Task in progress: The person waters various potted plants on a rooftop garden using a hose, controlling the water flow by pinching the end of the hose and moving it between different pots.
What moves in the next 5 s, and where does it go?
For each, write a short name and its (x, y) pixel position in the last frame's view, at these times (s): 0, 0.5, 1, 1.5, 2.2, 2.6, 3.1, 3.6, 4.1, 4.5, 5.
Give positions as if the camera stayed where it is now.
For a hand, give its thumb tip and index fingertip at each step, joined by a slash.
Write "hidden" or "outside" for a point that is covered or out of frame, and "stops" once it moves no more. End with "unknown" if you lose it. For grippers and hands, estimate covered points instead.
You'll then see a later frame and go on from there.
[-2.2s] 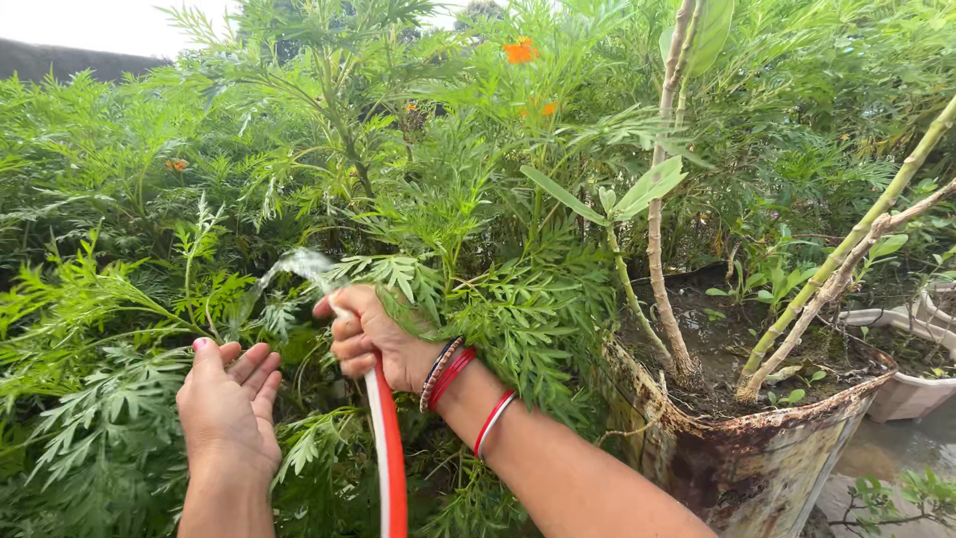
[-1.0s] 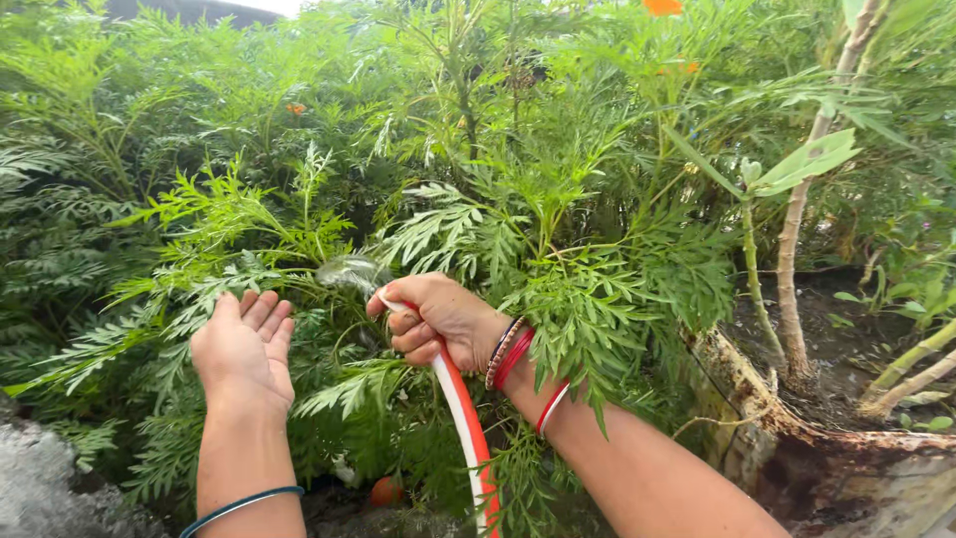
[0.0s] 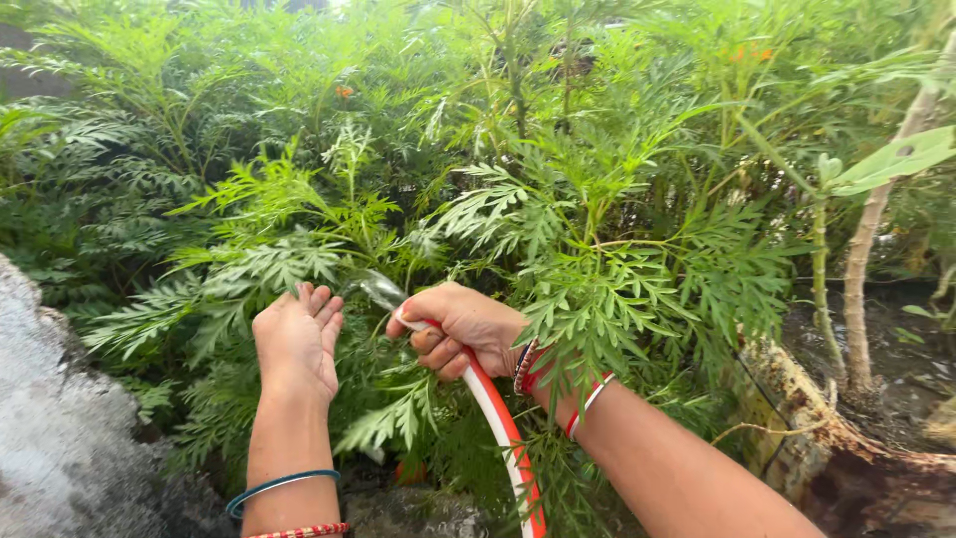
orange and white garden hose: (500, 423) (520, 399) (514, 358) (550, 351) (529, 365) (535, 370) (572, 385) (567, 414) (577, 451) (585, 472) (585, 475)
left hand: (298, 286)/(310, 286) (382, 259)/(382, 249) (458, 233)/(456, 224) (521, 240)/(517, 233) (547, 245)/(550, 244) (563, 261)/(568, 254) (602, 265)/(594, 243) (616, 308)/(611, 278) (667, 329)/(660, 310) (650, 310)/(642, 303) (620, 336)/(606, 303)
right hand: (404, 319)/(397, 335) (439, 298)/(431, 313) (596, 210)/(584, 215) (591, 218)/(588, 228) (585, 237)/(570, 246) (586, 242)/(571, 245) (612, 238)/(605, 246) (625, 263)/(614, 269) (639, 283)/(626, 292) (604, 289)/(599, 299) (595, 277)/(595, 289)

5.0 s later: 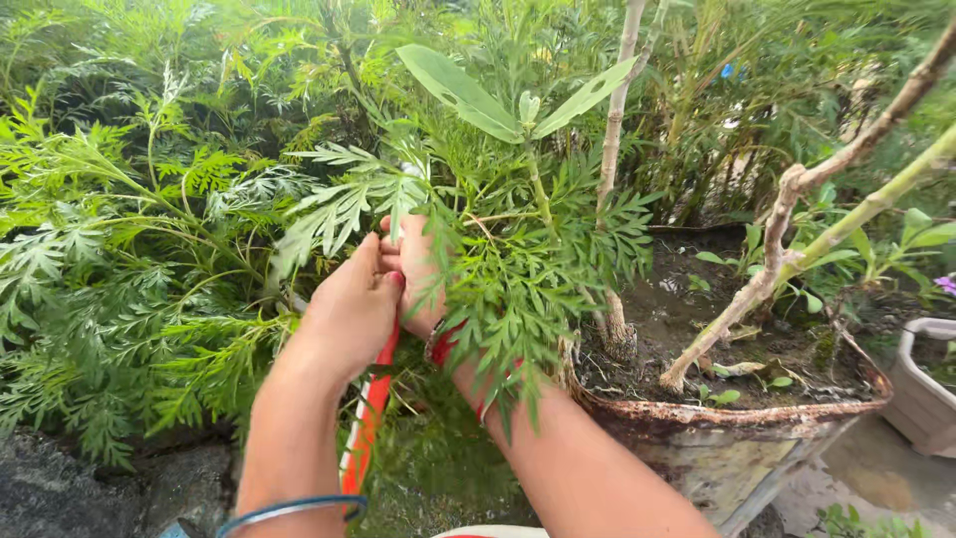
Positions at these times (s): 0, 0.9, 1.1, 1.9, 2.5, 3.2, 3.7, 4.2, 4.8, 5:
orange and white garden hose: (370, 403) outside outside outside outside outside outside outside outside outside
left hand: (396, 269)/(393, 238) (705, 305)/(740, 367) (772, 343)/(824, 405) outside outside outside outside (933, 286)/(933, 278) outside outside
right hand: (402, 214)/(402, 226) (675, 185)/(668, 197) (704, 218)/(694, 232) outside outside outside outside outside outside outside

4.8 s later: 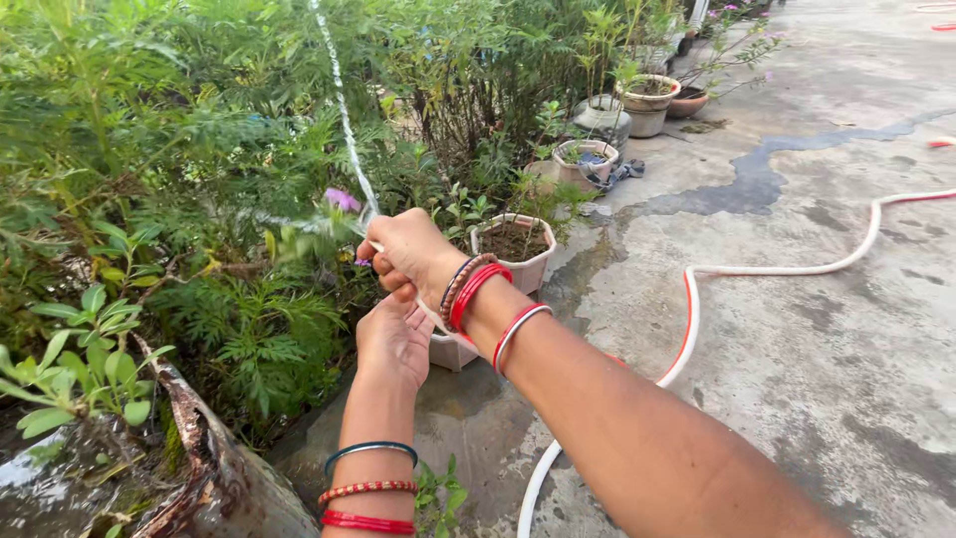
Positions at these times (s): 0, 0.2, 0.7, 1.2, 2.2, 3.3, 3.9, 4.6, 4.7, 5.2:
orange and white garden hose: (444, 324) (627, 366) (485, 315) (463, 307) (488, 329) (451, 319) (463, 323) (446, 321) (450, 319) (456, 318)
left hand: (408, 285)/(412, 280) (403, 292)/(406, 286) (393, 303)/(396, 293) (401, 307)/(402, 296) (399, 298)/(399, 285) (365, 292)/(370, 280) (357, 300)/(364, 290) stops
right hand: (369, 237)/(366, 254) (364, 238)/(365, 256) (416, 190)/(406, 203) (380, 244)/(379, 261) (431, 200)/(420, 212) (379, 262)/(378, 286) (384, 256)/(383, 275) (372, 274)/(369, 297) (379, 257)/(373, 274) (398, 230)/(390, 247)

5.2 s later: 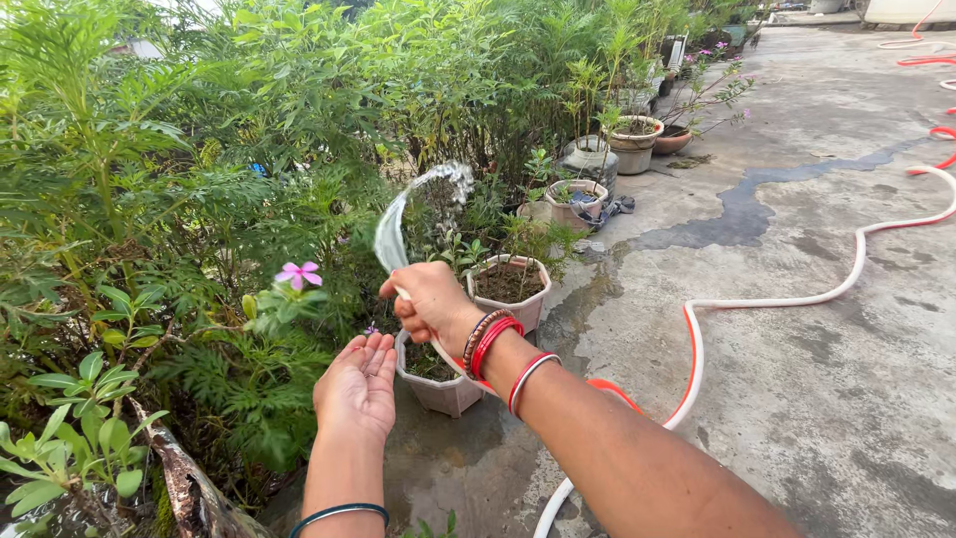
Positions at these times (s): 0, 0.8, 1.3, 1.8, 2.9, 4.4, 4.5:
orange and white garden hose: (453, 362) (449, 363) (424, 368) (446, 361) (467, 356) (445, 357) (450, 358)
right hand: (394, 278)/(387, 295) (380, 261)/(371, 278) (344, 307)/(342, 327) (380, 269)/(372, 286) (409, 235)/(399, 253) (374, 262)/(366, 283) (393, 242)/(383, 260)

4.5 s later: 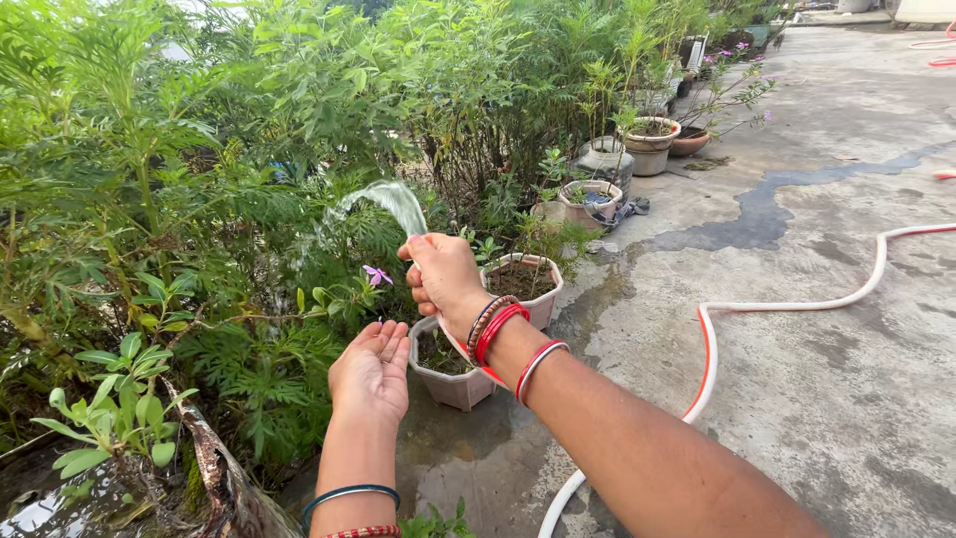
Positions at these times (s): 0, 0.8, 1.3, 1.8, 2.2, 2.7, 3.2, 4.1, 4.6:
orange and white garden hose: (466, 353) (472, 361) (446, 357) (466, 360) (450, 356) (467, 355) (461, 354) (450, 351) (446, 360)
right hand: (413, 238)/(403, 256) (417, 242)/(409, 265) (367, 308)/(370, 335) (405, 250)/(398, 268) (369, 297)/(366, 322) (396, 249)/(388, 269) (385, 252)/(378, 274) (362, 273)/(365, 302) (370, 289)/(368, 319)

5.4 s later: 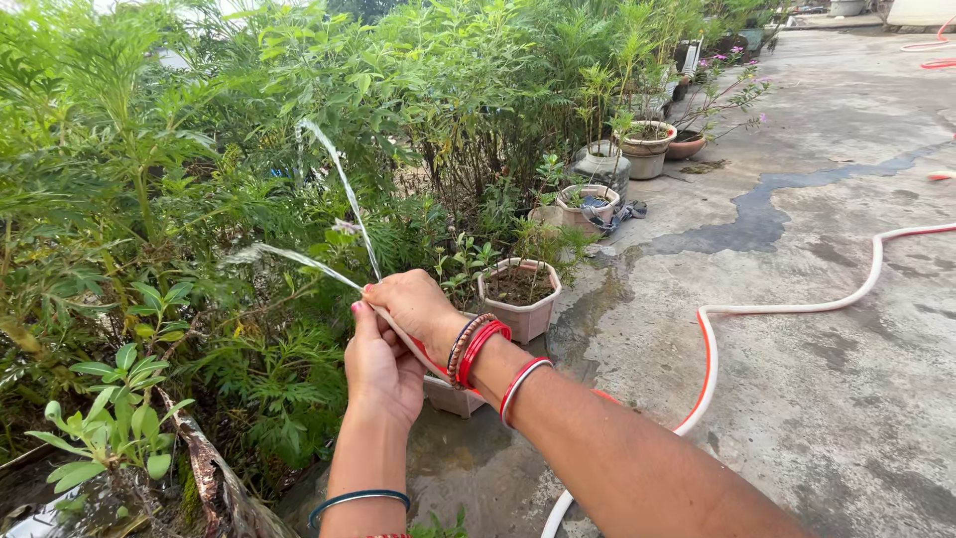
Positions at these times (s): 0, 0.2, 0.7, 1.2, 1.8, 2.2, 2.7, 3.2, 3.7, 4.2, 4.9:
orange and white garden hose: (418, 353) (420, 359) (434, 380) (435, 428) (448, 420) (423, 406) (456, 438) (434, 423) (454, 434) (448, 412) (453, 411)
left hand: (352, 310)/(388, 297) (355, 307)/(392, 297) (361, 299)/(392, 304) (344, 310)/(364, 327) (347, 332)/(361, 342) (316, 370)/(324, 370) (382, 317)/(392, 332) (319, 359)/(330, 362) (373, 319)/(385, 334) (347, 327)/(363, 337) (345, 317)/(364, 328)
right hand: (368, 287)/(366, 310) (360, 291)/(359, 304) (364, 280)/(375, 320) (381, 280)/(369, 287) (403, 268)/(399, 278) (407, 276)/(404, 287) (409, 280)/(407, 291) (408, 284)/(406, 294) (409, 284)/(408, 298) (409, 306)/(417, 304) (412, 304)/(419, 301)

